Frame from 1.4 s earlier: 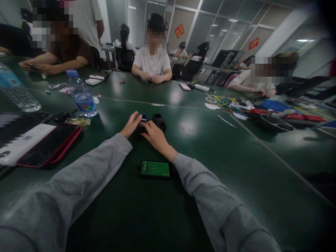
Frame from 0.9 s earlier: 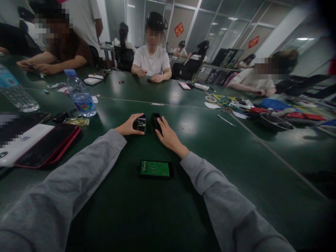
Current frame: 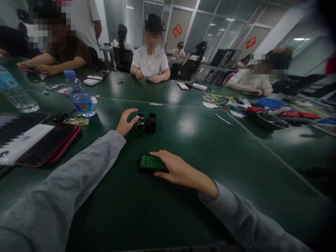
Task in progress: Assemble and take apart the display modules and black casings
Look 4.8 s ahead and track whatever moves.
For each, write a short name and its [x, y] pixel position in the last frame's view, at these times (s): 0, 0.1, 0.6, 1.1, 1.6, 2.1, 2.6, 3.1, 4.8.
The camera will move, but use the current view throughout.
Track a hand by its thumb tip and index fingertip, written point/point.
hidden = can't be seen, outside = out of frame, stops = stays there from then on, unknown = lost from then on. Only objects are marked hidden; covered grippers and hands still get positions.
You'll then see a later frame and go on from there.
display module circuit board: [153, 162] [154, 151] [156, 147] [157, 143] [159, 139] [160, 139] [161, 137] [183, 118] [177, 119]
black casing: [152, 169] [153, 157] [161, 142] [159, 141] [172, 119] [163, 122] stops
left hand: [139, 116]/[138, 110] [140, 112]/[145, 111] [155, 126]/[165, 133] [153, 124]/[161, 130] [148, 122]/[161, 131] [148, 122]/[162, 130] [150, 122]/[161, 132] [168, 144]/[168, 132] [193, 166]/[199, 167]
right hand: [156, 175]/[149, 152] [157, 164]/[154, 144] [166, 135]/[154, 143] [157, 150]/[164, 130] [171, 124]/[177, 113] [170, 121]/[172, 114] [159, 147]/[164, 131] [180, 123]/[186, 112] [163, 123]/[162, 116]

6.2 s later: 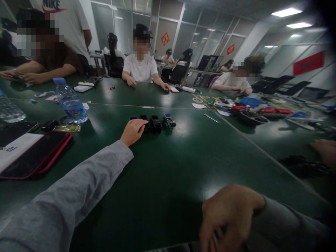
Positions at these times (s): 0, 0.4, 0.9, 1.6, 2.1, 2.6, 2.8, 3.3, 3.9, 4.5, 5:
left hand: [144, 126]/[149, 122] [147, 130]/[147, 122] [144, 128]/[146, 122] [141, 132]/[142, 120] [143, 133]/[146, 120] [144, 134]/[147, 123] [142, 129]/[140, 115] [138, 127]/[136, 116] [141, 131]/[143, 122] [141, 130]/[142, 120] [140, 128]/[139, 117]
right hand: [212, 242]/[189, 244] [154, 128]/[157, 118] [153, 129]/[155, 119] [169, 124]/[171, 117] [158, 128]/[157, 118] [157, 128]/[154, 119] [166, 123]/[167, 114] [169, 124]/[171, 117] [157, 129]/[157, 121] [164, 123]/[163, 116] [168, 124]/[168, 116]

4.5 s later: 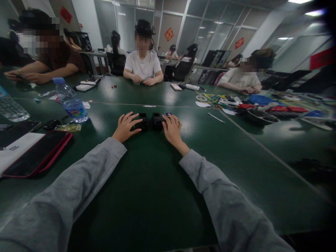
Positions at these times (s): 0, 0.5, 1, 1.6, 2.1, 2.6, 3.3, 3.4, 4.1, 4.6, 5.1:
display module circuit board: [169, 118] [168, 119] [169, 120] [168, 120] [168, 120] [172, 120] [140, 135] [142, 137] [143, 136] hidden hidden
black casing: [157, 121] [157, 121] [157, 121] [157, 121] [157, 121] [157, 121] [157, 121] [157, 121] [160, 121] [146, 135] [145, 137]
left hand: [141, 130]/[142, 120] [140, 128]/[139, 117] [138, 126]/[135, 115] [193, 246]/[192, 246] unknown
right hand: [165, 123]/[163, 116] [169, 124]/[169, 116] [168, 125]/[170, 116] [168, 125]/[170, 116] [168, 126]/[170, 117] [171, 123]/[175, 116] [144, 145]/[141, 136] [151, 136]/[147, 132] [159, 130]/[164, 117] [147, 146]/[149, 133] [149, 141]/[152, 134]

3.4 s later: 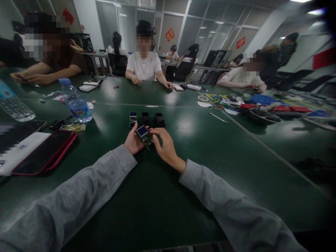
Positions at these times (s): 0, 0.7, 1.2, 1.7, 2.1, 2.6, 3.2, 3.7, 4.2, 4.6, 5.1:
display module circuit board: [145, 137] [147, 135] hidden hidden hidden hidden hidden hidden hidden [147, 148] [147, 148]
black casing: [160, 120] [163, 120] [149, 134] [149, 137] [152, 139] [157, 132] [154, 137] [145, 147] [148, 145] [169, 119] [167, 123]
left hand: [138, 123]/[149, 127] [140, 123]/[149, 126] [137, 122]/[150, 126] [146, 127]/[152, 126] [150, 130]/[154, 127] [156, 138]/[154, 129] [142, 124]/[145, 122] [138, 121]/[145, 126] [139, 121]/[145, 126] [140, 123]/[145, 127] [145, 127]/[148, 130]
right hand: [154, 136]/[151, 131] [163, 129]/[168, 117] [151, 145]/[153, 132] [153, 140]/[155, 133] [154, 139]/[156, 132] [160, 134]/[161, 130] [157, 137]/[156, 133] [150, 146]/[149, 142] [150, 155]/[146, 137] [167, 122]/[173, 112] [165, 123]/[170, 115]

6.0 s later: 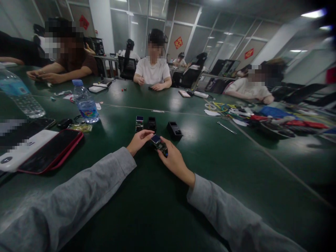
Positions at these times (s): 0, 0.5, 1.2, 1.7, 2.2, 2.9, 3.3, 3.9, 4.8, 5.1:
display module circuit board: [159, 145] [168, 136] [157, 140] [157, 140] hidden hidden hidden hidden hidden hidden
black casing: [175, 130] [175, 130] [175, 131] [177, 128] [160, 140] [157, 139] [160, 141] [160, 140] [160, 144] [168, 140]
left hand: [154, 134]/[154, 132] [160, 140]/[161, 135] [155, 134]/[160, 137] [151, 130]/[159, 136] [153, 131]/[158, 136] [159, 139]/[157, 135] [161, 145]/[158, 135] [160, 146]/[159, 136] [139, 125]/[139, 133] [148, 134]/[149, 128]
right hand: [160, 151]/[160, 137] [167, 142]/[172, 132] [175, 133]/[181, 123] [176, 137]/[183, 124] [159, 150]/[163, 134] [163, 144]/[165, 137] [164, 144]/[166, 137] [165, 145]/[166, 138] [165, 144]/[164, 140] [171, 138]/[170, 136]

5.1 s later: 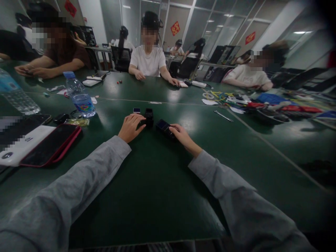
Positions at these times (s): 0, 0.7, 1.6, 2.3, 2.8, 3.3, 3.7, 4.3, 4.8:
black casing: [149, 118] [150, 116] [138, 106] [138, 115] [140, 118] [142, 120] [143, 120] [141, 119] [141, 119]
black casing: [166, 130] [167, 130] [166, 130] [166, 131] [165, 129] [164, 128] [164, 122] stops
left hand: [145, 125]/[146, 119] [154, 126]/[156, 116] [145, 118]/[147, 109] [144, 122]/[144, 113] [146, 123]/[146, 117] [149, 126]/[149, 120] [149, 127]/[144, 113] [146, 127]/[139, 111] [145, 127]/[139, 112]
right hand: [169, 128]/[167, 126] [173, 125]/[170, 125] [173, 126]/[169, 126] [172, 125]/[170, 126] [164, 134]/[166, 124] [164, 131]/[166, 121] [163, 128]/[168, 115] [161, 128]/[167, 116] [162, 129]/[165, 117]

